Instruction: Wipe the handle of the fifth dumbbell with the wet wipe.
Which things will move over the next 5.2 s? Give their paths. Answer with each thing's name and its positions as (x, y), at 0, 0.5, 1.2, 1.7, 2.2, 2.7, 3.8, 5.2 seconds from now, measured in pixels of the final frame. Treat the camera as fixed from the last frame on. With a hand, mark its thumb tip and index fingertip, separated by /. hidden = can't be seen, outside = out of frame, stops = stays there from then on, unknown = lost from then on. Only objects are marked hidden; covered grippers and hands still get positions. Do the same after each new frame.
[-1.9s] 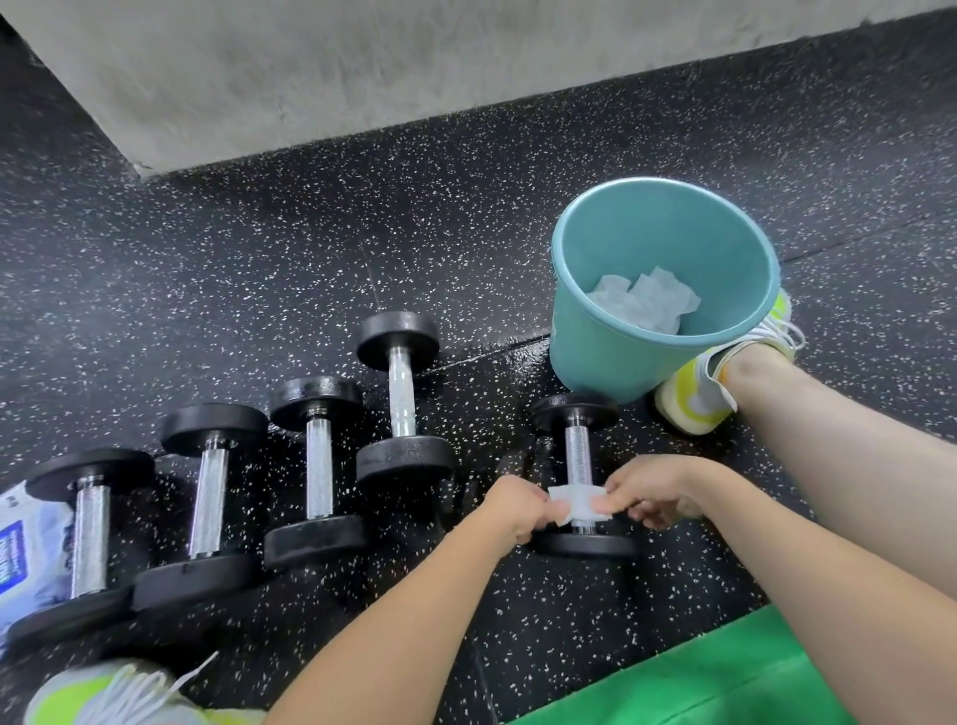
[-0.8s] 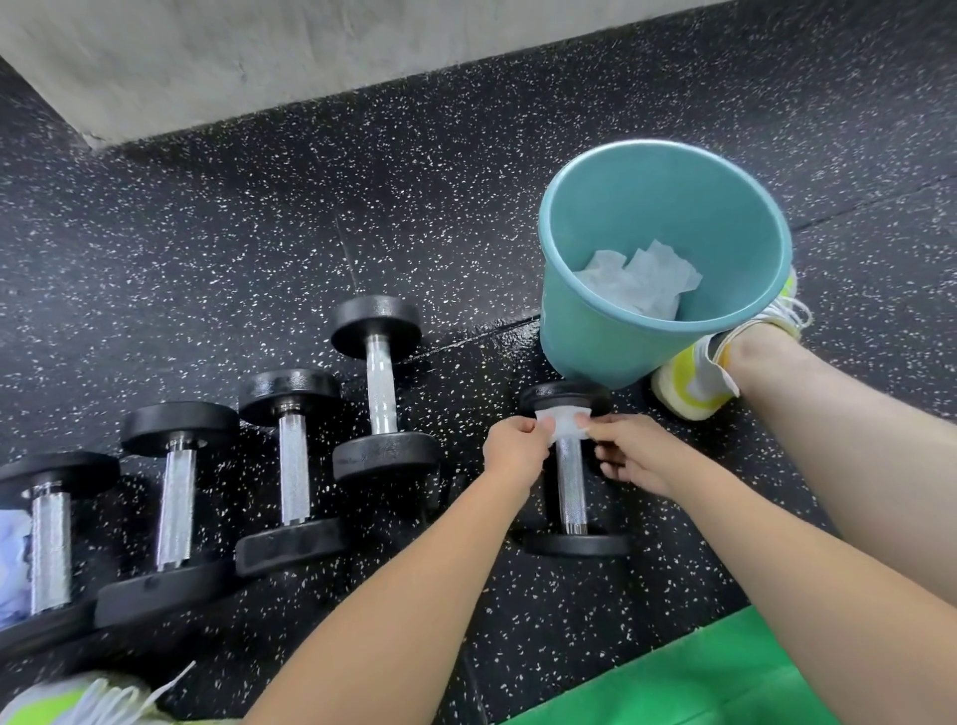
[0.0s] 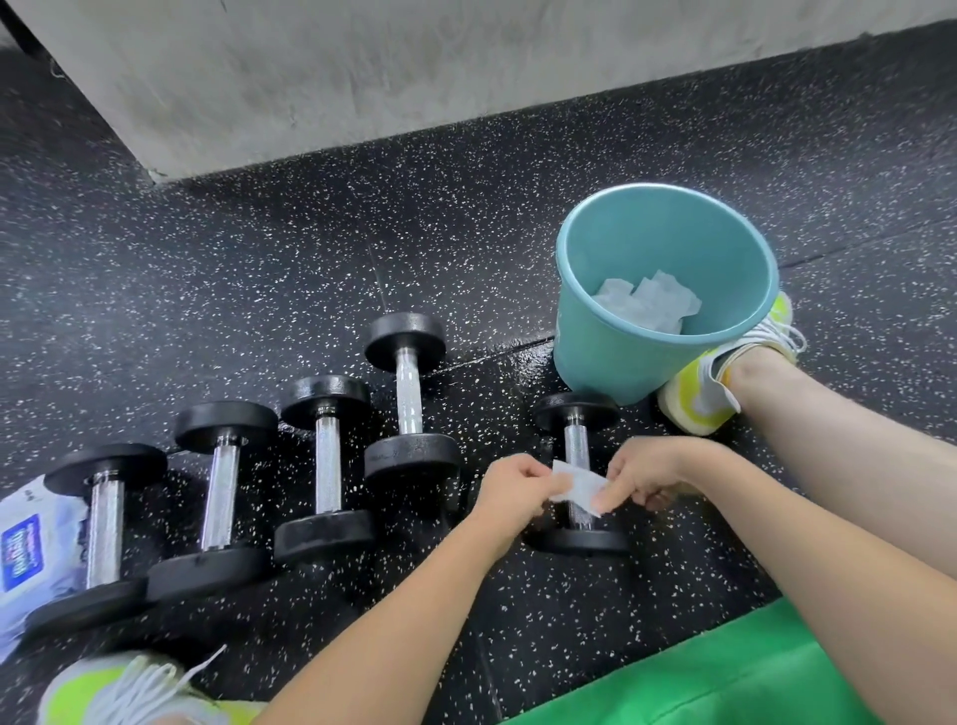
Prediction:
white wet wipe: (579, 486) (536, 400) (559, 451) (578, 446) (580, 449) (586, 500) (580, 443) (581, 474)
left hand: (567, 485)/(553, 486) (537, 401)/(535, 411) (535, 458)/(532, 437) (556, 446)/(567, 429) (571, 444)/(563, 435) (586, 502)/(568, 490) (569, 443)/(561, 430) (575, 487)/(567, 464)
right hand: (598, 511)/(618, 503) (524, 431)/(550, 421) (581, 434)/(586, 430) (596, 446)/(597, 442) (583, 445)/(588, 436) (589, 500)/(595, 487) (587, 442)/(588, 431) (588, 477)/(585, 466)

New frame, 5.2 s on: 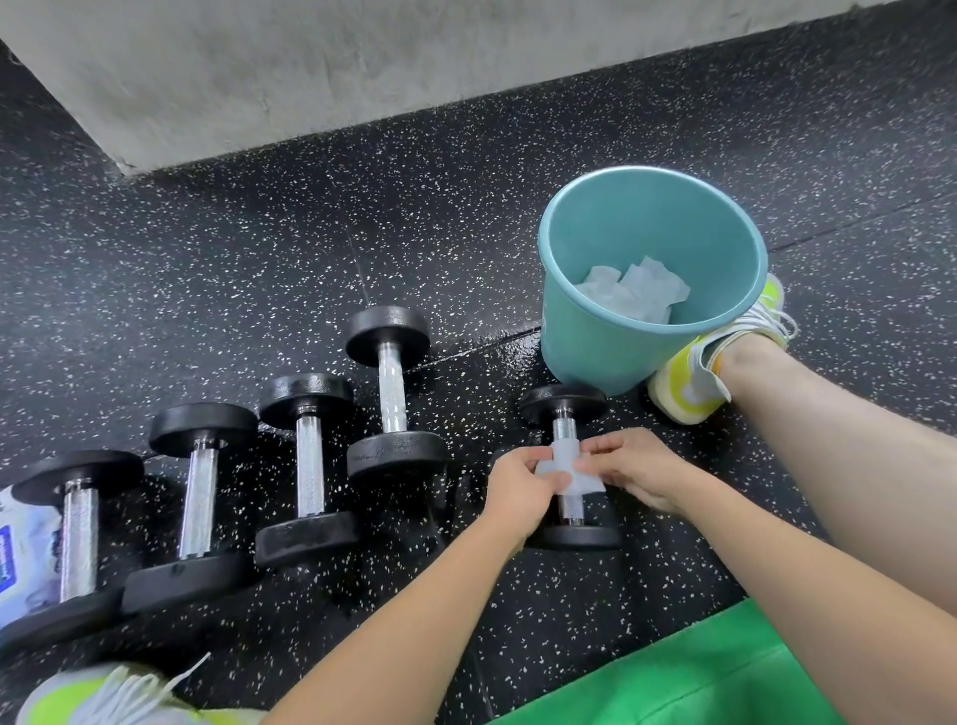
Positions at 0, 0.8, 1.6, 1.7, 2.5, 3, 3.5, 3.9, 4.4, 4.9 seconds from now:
white wet wipe: (570, 468) (563, 462) (561, 500) (559, 499) (496, 491) (483, 491) (523, 523) (518, 519) (515, 523) (512, 462)
small black dumbbell with chrome handle: (568, 469) (568, 469) (557, 471) (555, 470) (485, 465) (472, 464) (514, 489) stops
left hand: (564, 481)/(555, 458) (565, 478)/(549, 457) (562, 518)/(557, 508) (561, 520)/(556, 511) (503, 504)/(482, 492) (504, 515)/(494, 508) (541, 541)/(525, 548) (532, 515)/(514, 526) (495, 525)/(499, 517) (489, 458)/(491, 459)
right hand: (576, 471)/(574, 459) (568, 463)/(567, 458) (564, 512)/(572, 504) (562, 519)/(574, 509) (497, 518)/(502, 510) (483, 518)/(482, 507) (533, 546)/(532, 526) (516, 534)/(516, 509) (519, 514)/(520, 507) (516, 455)/(526, 450)

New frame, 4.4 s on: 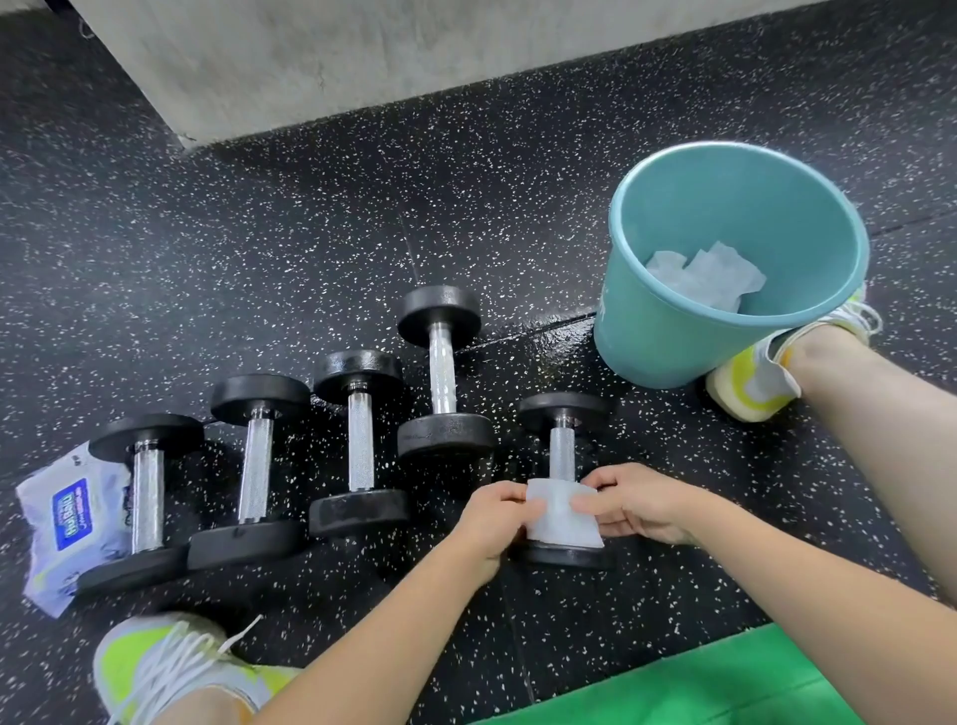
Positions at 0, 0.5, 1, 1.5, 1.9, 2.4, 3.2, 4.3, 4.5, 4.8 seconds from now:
white wet wipe: (564, 513) (562, 451) (561, 461) (560, 512) (558, 493) (565, 444) (567, 508) (563, 443) (563, 461) (564, 508)
left hand: (543, 513)/(547, 506) (539, 445)/(539, 446) (535, 466)/(540, 460) (529, 518)/(532, 512) (531, 488)/(534, 475) (533, 449)/(548, 432) (543, 514)/(549, 507) (542, 440)/(546, 434) (539, 468)/(546, 461) (534, 504)/(542, 506)
right hand: (569, 504)/(569, 497) (568, 444)/(577, 439) (569, 454)/(569, 455) (581, 528)/(577, 519) (572, 502)/(567, 491) (575, 448)/(579, 439) (583, 525)/(582, 512) (572, 454)/(572, 442) (579, 476)/(577, 467) (583, 526)/(583, 518)

